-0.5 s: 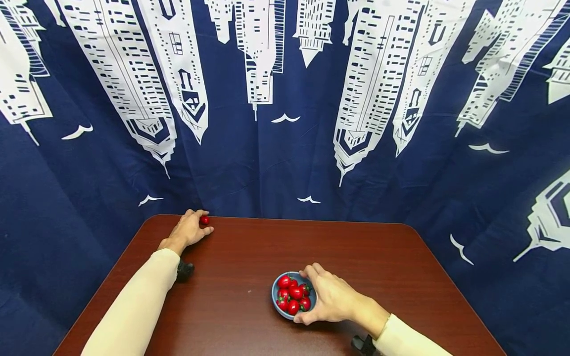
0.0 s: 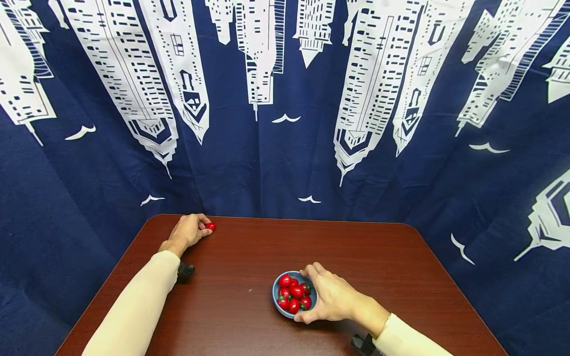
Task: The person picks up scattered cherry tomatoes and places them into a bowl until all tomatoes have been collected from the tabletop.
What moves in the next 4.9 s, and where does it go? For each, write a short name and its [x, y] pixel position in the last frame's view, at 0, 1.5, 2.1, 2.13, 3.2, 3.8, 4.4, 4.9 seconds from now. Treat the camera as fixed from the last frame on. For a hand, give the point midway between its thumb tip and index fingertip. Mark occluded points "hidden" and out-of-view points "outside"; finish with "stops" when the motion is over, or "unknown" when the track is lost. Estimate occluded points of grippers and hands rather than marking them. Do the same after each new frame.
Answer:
red cherry tomato: [210, 226] [222, 232] [239, 241] [241, 241] [272, 271] [290, 287] stops
left hand: [216, 229] [229, 233] [245, 243] [246, 243] [278, 274] [294, 290] [299, 292] [302, 290]

